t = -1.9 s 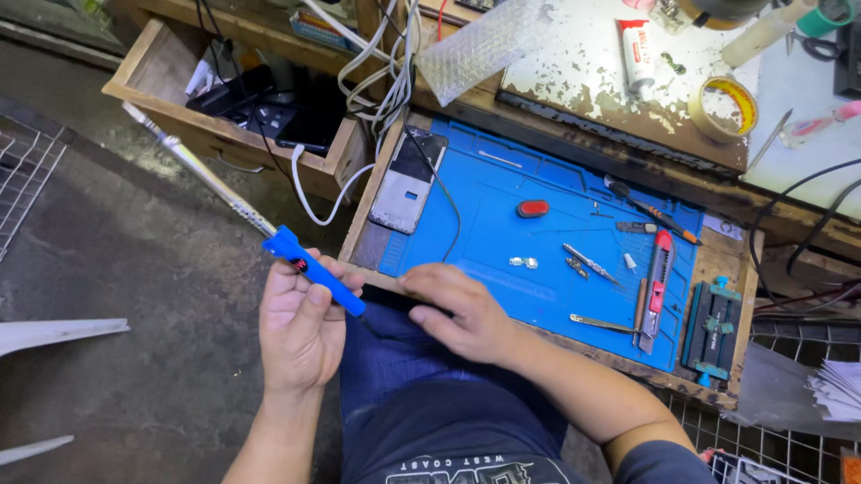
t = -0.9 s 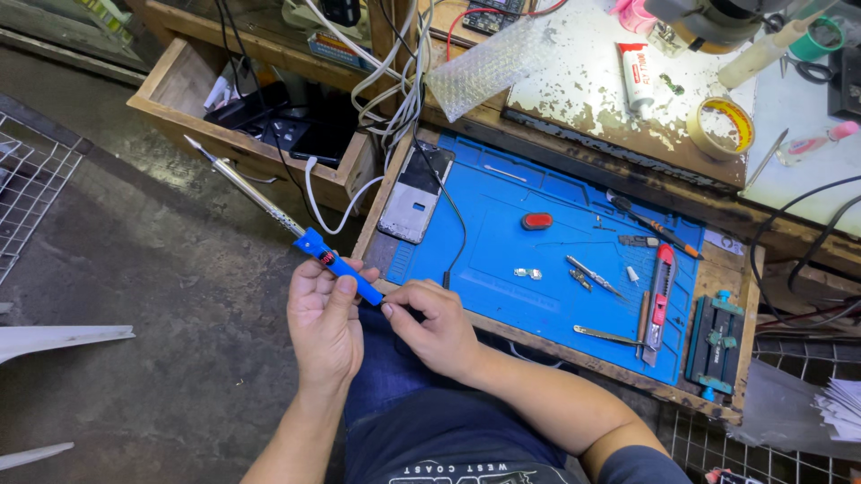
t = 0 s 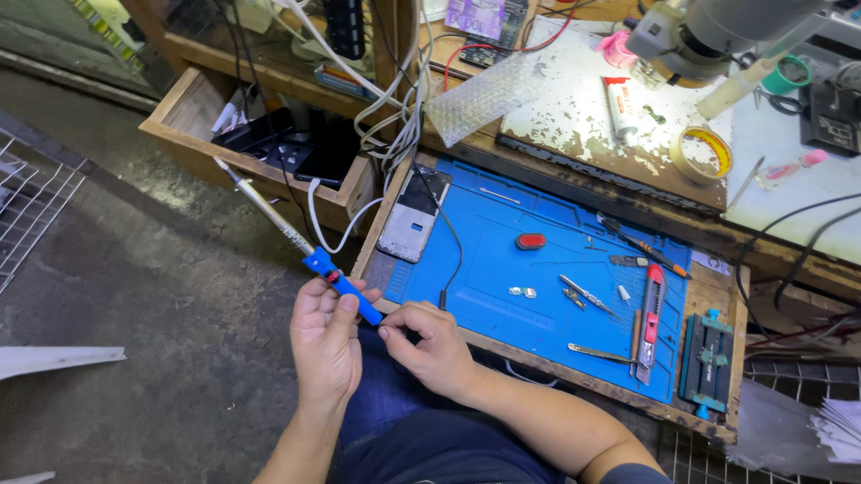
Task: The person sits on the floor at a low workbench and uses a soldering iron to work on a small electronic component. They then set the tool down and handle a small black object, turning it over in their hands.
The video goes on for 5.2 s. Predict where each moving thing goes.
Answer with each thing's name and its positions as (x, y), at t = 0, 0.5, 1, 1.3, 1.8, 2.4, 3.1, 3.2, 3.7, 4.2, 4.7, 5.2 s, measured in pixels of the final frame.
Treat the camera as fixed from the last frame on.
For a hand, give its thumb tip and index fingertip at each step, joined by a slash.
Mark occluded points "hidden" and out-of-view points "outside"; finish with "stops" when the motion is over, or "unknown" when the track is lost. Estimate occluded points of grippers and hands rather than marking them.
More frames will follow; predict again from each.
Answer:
blue-handled soldering iron with black cord: (318, 261) (312, 262) (320, 260) (317, 261) (318, 262) (345, 258) (355, 261) (354, 261) (349, 261) (360, 266) (368, 275) (377, 279)
left hand: (351, 297)/(337, 276) (346, 296)/(332, 276) (352, 295)/(339, 275) (346, 294)/(336, 275) (351, 296)/(337, 278) (364, 300)/(353, 276) (373, 303)/(364, 277) (373, 303)/(365, 276) (367, 300)/(369, 273) (372, 305)/(374, 278) (382, 309)/(377, 287) (386, 312)/(381, 290)
right hand: (384, 330)/(387, 327) (384, 328)/(388, 323) (386, 327)/(389, 322) (383, 326)/(388, 317) (411, 281)/(410, 268) (410, 277)/(410, 268) (399, 304)/(396, 295) (396, 309)/(392, 300) (394, 317)/(385, 307) stops

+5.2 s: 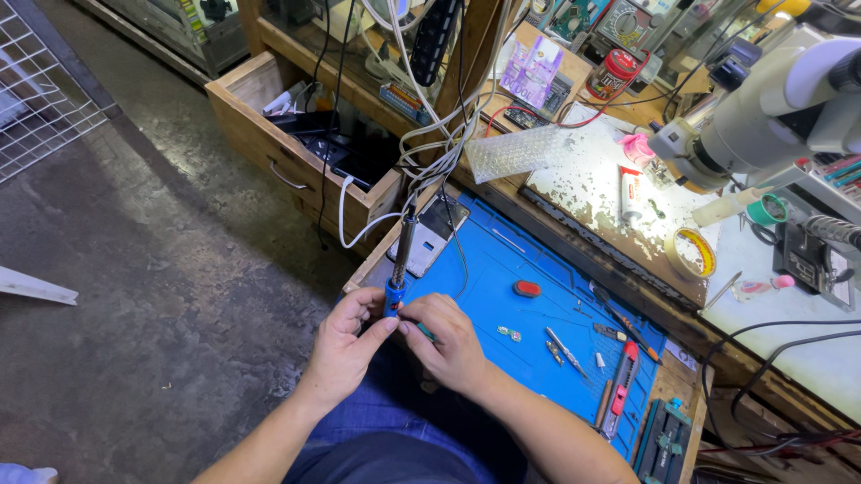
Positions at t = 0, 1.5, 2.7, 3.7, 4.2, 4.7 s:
blue-handled soldering iron with black cord: (396, 288) (415, 293) (415, 295) (430, 287) (413, 247) (414, 236)
left hand: (394, 321)/(395, 299) (404, 323)/(402, 298) (404, 324)/(403, 298) (410, 275)/(409, 246) (239, 75)/(341, 38) (272, 117)/(329, 75)
right hand: (402, 327)/(402, 313) (414, 329)/(414, 316) (414, 329)/(413, 318) (520, 99)/(515, 99) (462, 45)/(460, 44) (440, 53)/(439, 54)

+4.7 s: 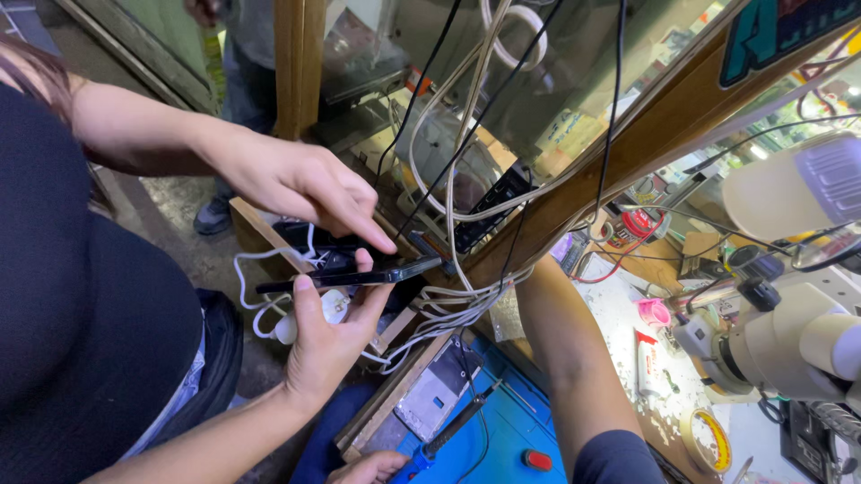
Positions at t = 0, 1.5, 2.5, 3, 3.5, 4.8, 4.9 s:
blue-handled soldering iron with black cord: (424, 457) outside outside outside outside outside outside
left hand: (300, 284)/(370, 252) outside outside outside outside outside outside
right hand: (474, 192)/(473, 191) (690, 332)/(680, 324) outside outside outside outside outside

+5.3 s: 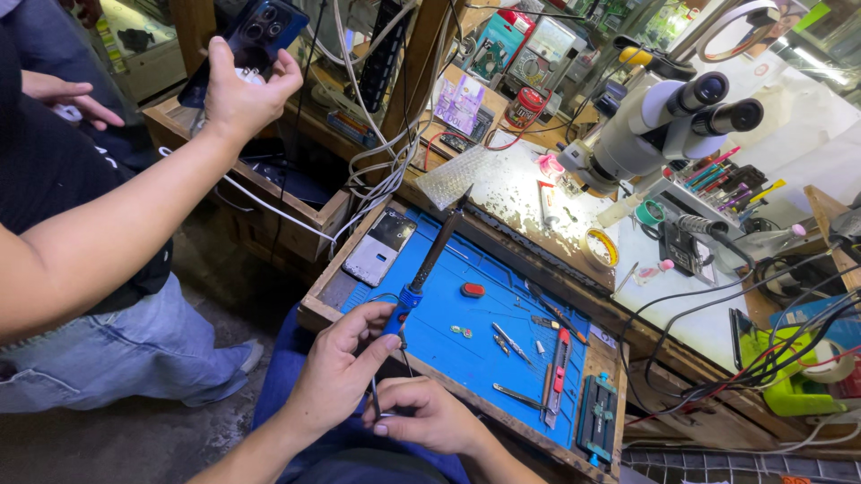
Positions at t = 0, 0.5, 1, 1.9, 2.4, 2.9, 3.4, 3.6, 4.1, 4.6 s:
blue-handled soldering iron with black cord: (410, 296) (396, 309) (377, 310) (381, 322) (392, 333) (392, 333) (411, 337) (414, 336) (423, 305) (549, 397)
left hand: (395, 339)/(400, 312) (385, 349)/(387, 322) (365, 347)/(366, 322) (366, 361)/(371, 339) (372, 371)/(378, 351) (374, 372)/(380, 352) (383, 377)/(387, 357) (383, 375)/(384, 354) (381, 339)/(374, 316) (489, 412)/(501, 391)
right hand: (378, 430)/(371, 423) (363, 443)/(352, 437) (372, 440)/(354, 415) (399, 416)/(386, 390) (386, 427)/(375, 405) (398, 414)/(391, 404) (399, 417)/(394, 407) (401, 415)/(400, 402) (429, 408)/(425, 396) (499, 430)/(508, 406)

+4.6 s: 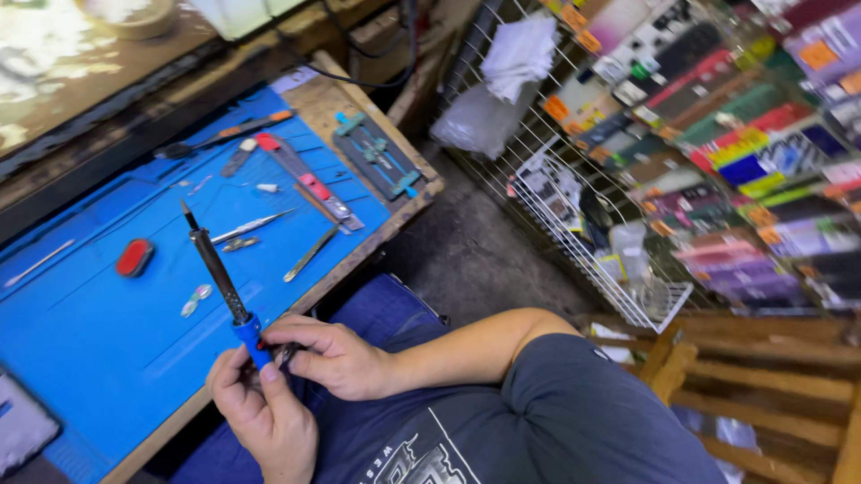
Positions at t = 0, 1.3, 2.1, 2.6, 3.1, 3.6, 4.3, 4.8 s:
blue-handled soldering iron with black cord: (248, 327) (580, 124) (538, 174) (504, 190) (429, 226) stops
small red and black oval device: (133, 257) (133, 257) (133, 257) (133, 257) (133, 257) (98, 296) (74, 267) (65, 271)
left hand: (268, 366)/(242, 348) (310, 355)/(300, 339) (316, 342)/(307, 329) (394, 401)/(396, 369) unknown
right hand: (291, 361)/(264, 343) (586, 156)/(589, 129) (558, 180)/(551, 161) (480, 180)/(472, 164) (127, 291)/(81, 290) (42, 308)/outside (6, 289)/outside (16, 306)/outside

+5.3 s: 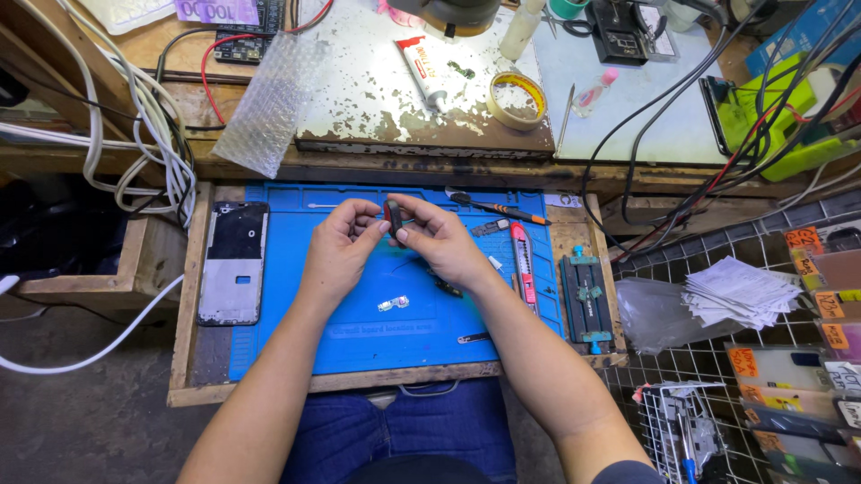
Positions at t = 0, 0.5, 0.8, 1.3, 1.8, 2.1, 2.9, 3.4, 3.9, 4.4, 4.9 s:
small red and black oval device: (393, 218) (389, 217) (389, 216) (391, 213) (398, 213) (396, 209) (389, 214) (386, 213) (401, 210) stops
right hand: (400, 232)/(389, 198) (396, 235)/(389, 199) (399, 231)/(391, 204) (400, 231)/(394, 205) (401, 232)/(396, 205) (404, 229)/(398, 203) (406, 224)/(398, 206) (403, 226)/(395, 209) (399, 229)/(393, 209) (400, 232)/(392, 212) (396, 233)/(393, 216)

